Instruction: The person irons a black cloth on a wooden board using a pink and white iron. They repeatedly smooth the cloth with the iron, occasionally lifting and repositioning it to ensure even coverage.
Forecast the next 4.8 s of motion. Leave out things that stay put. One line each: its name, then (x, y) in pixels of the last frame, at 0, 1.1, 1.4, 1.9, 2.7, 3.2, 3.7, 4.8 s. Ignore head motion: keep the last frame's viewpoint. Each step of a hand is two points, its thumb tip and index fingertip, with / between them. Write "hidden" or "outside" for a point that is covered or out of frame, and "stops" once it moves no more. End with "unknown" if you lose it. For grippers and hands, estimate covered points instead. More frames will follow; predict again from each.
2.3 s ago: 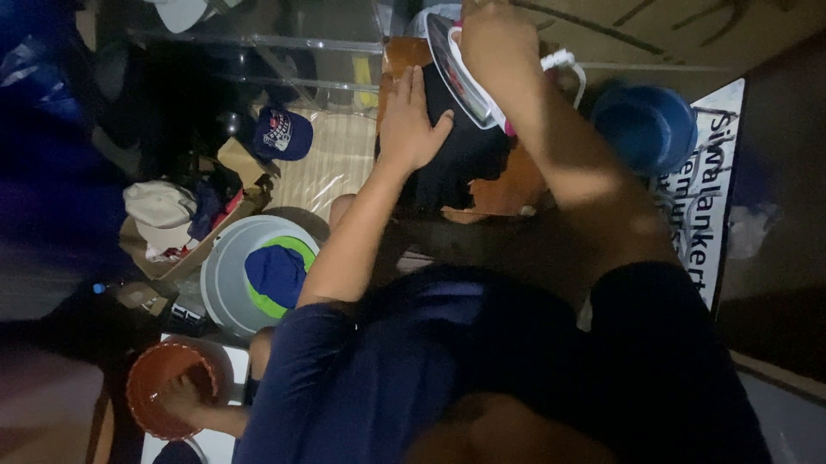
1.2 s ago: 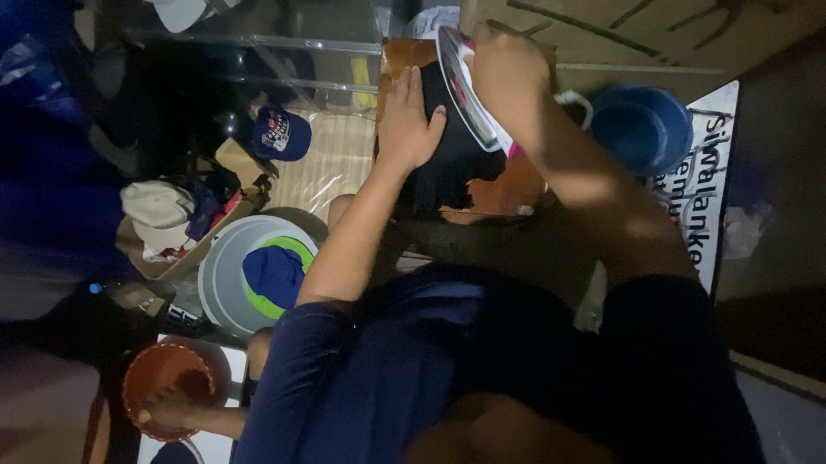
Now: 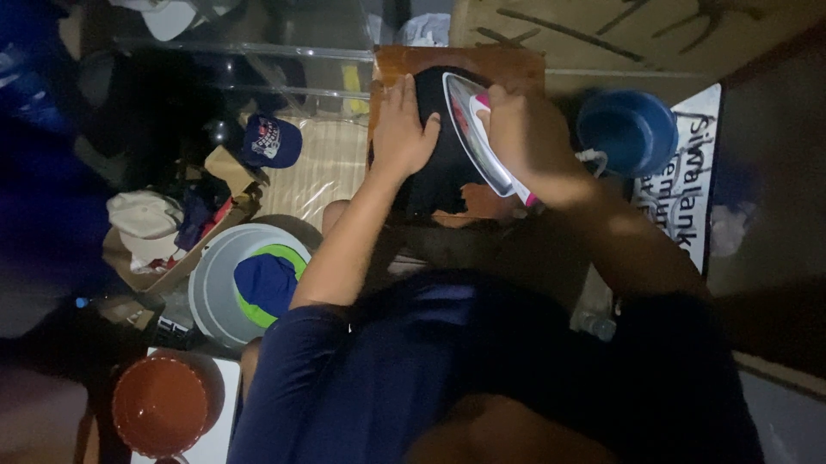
pink and white iron: (488, 137) (487, 142) (457, 88) (477, 121) (456, 83) (484, 130) (454, 83) (458, 90)
right hand: (482, 111)/(496, 106) (485, 118)/(502, 114) (446, 50)/(482, 47) (473, 94)/(490, 90) (442, 50)/(462, 33) (480, 104)/(495, 98) (439, 49)/(460, 34) (445, 55)/(470, 54)

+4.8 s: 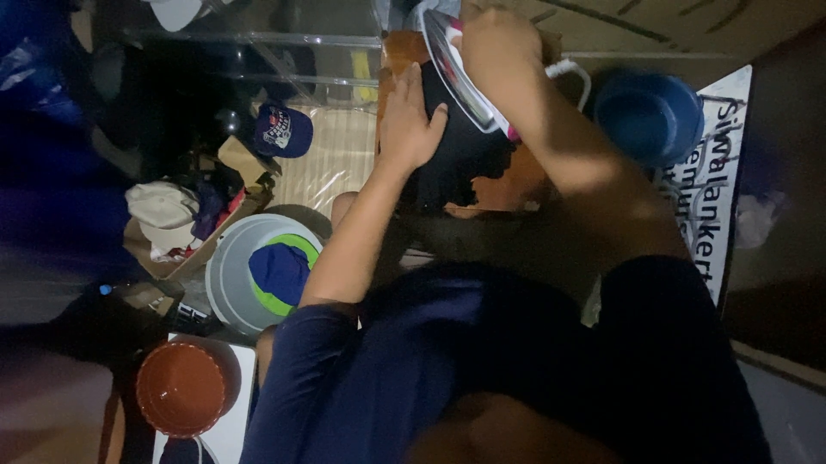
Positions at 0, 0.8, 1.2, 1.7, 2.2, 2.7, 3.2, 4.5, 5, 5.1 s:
pink and white iron: (470, 75) (465, 74) (472, 75) (499, 125) (468, 64) (508, 114) (471, 58) (500, 84) (498, 111) (486, 88)
right hand: (456, 38)/(483, 36) (452, 40)/(482, 34) (458, 41)/(486, 36) (496, 99)/(517, 95) (469, 26)/(468, 30) (502, 85)/(518, 80) (463, 10)/(474, 12) (494, 53)/(518, 50) (498, 83)/(513, 76) (484, 61)/(508, 50)

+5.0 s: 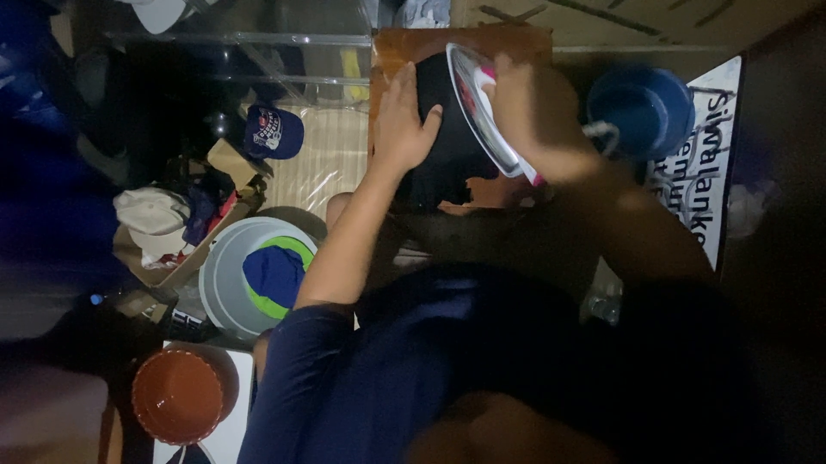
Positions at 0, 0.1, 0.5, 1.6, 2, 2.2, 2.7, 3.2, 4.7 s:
pink and white iron: (489, 111) (476, 88) (480, 94) (489, 122) (478, 101) (469, 82) (474, 94) (484, 103) (478, 69)
left hand: (438, 106)/(411, 65) (437, 105)/(410, 64) (435, 103)/(409, 62) (440, 107)/(419, 62) (439, 108)/(418, 63) (437, 107)/(415, 61) (424, 118)/(397, 81) (425, 108)/(406, 79) (450, 108)/(411, 76)
right hand: (488, 83)/(503, 76) (474, 60)/(497, 49) (476, 64)/(495, 60) (486, 95)/(504, 91) (474, 72)/(493, 63) (460, 48)/(480, 46) (471, 65)/(483, 52) (483, 75)/(500, 64) (464, 38)/(484, 20)

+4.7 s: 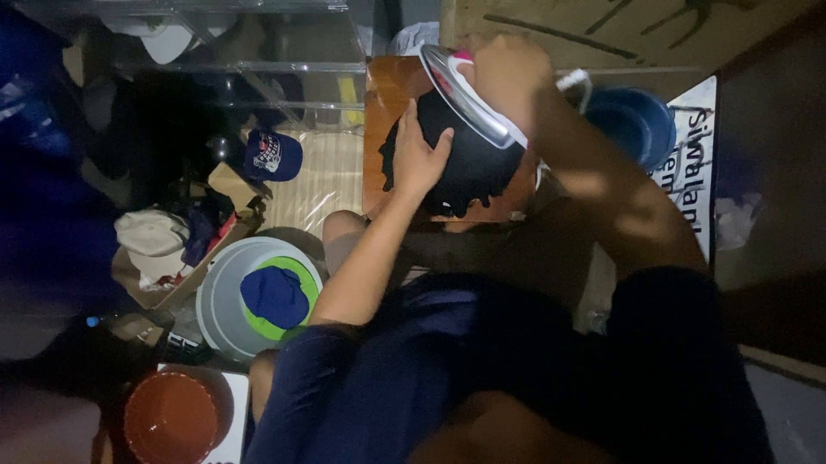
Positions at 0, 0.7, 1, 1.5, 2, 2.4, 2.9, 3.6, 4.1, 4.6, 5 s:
pink and white iron: (474, 94) (473, 100) (455, 87) (506, 131) (445, 90) (438, 85) (506, 136) (444, 91) (447, 88) (449, 87) (501, 130)
left hand: (448, 130)/(411, 101) (451, 133)/(415, 102) (448, 131)/(406, 102) (448, 133)/(407, 102) (447, 134)/(392, 103) (443, 132)/(391, 104) (446, 137)/(402, 103) (445, 137)/(399, 106) (470, 192)/(468, 163) stops
right hand: (460, 66)/(478, 49) (460, 72)/(484, 67) (439, 60)/(463, 41) (497, 119)/(524, 108) (428, 66)/(446, 45) (419, 62)/(435, 40) (496, 119)/(520, 108) (426, 65)/(446, 40) (434, 60)/(444, 29) (427, 58)/(470, 61) (489, 106)/(524, 106)

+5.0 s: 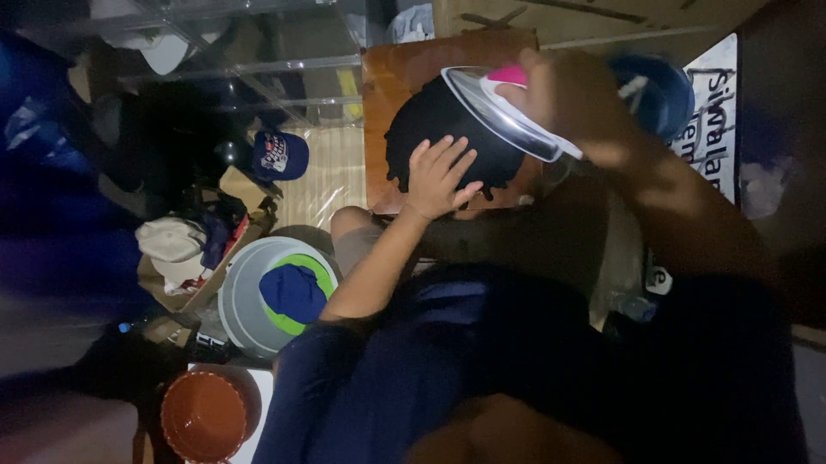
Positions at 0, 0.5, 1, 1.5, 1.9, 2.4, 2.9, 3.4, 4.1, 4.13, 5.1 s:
pink and white iron: (507, 111) (480, 90) (446, 73) (516, 113) (480, 90) (441, 71) (493, 102) (488, 96) (451, 74) (456, 75) (485, 90)
right hand: (493, 87)/(531, 83) (464, 67)/(495, 47) (421, 50)/(465, 41) (509, 100)/(537, 81) (461, 66)/(515, 53) (414, 52)/(440, 22) (481, 80)/(516, 67) (472, 72)/(505, 57) (431, 51)/(467, 38) (438, 53)/(471, 41) (471, 52)/(501, 56)

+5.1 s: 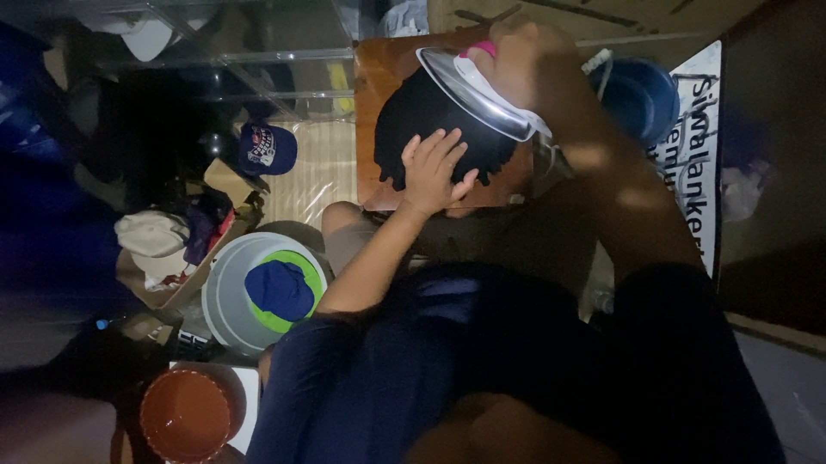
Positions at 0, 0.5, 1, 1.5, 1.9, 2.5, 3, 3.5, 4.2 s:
pink and white iron: (481, 90) (482, 89) (454, 73) (430, 62) (430, 63) stops
right hand: (469, 51)/(499, 56) (474, 55)/(496, 44) (431, 54)/(483, 46) (402, 38)/(431, 14) (403, 46)/(428, 14) (401, 58)/(422, 20) (395, 44)/(437, 29) (397, 56)/(440, 30) (401, 63)/(437, 24)

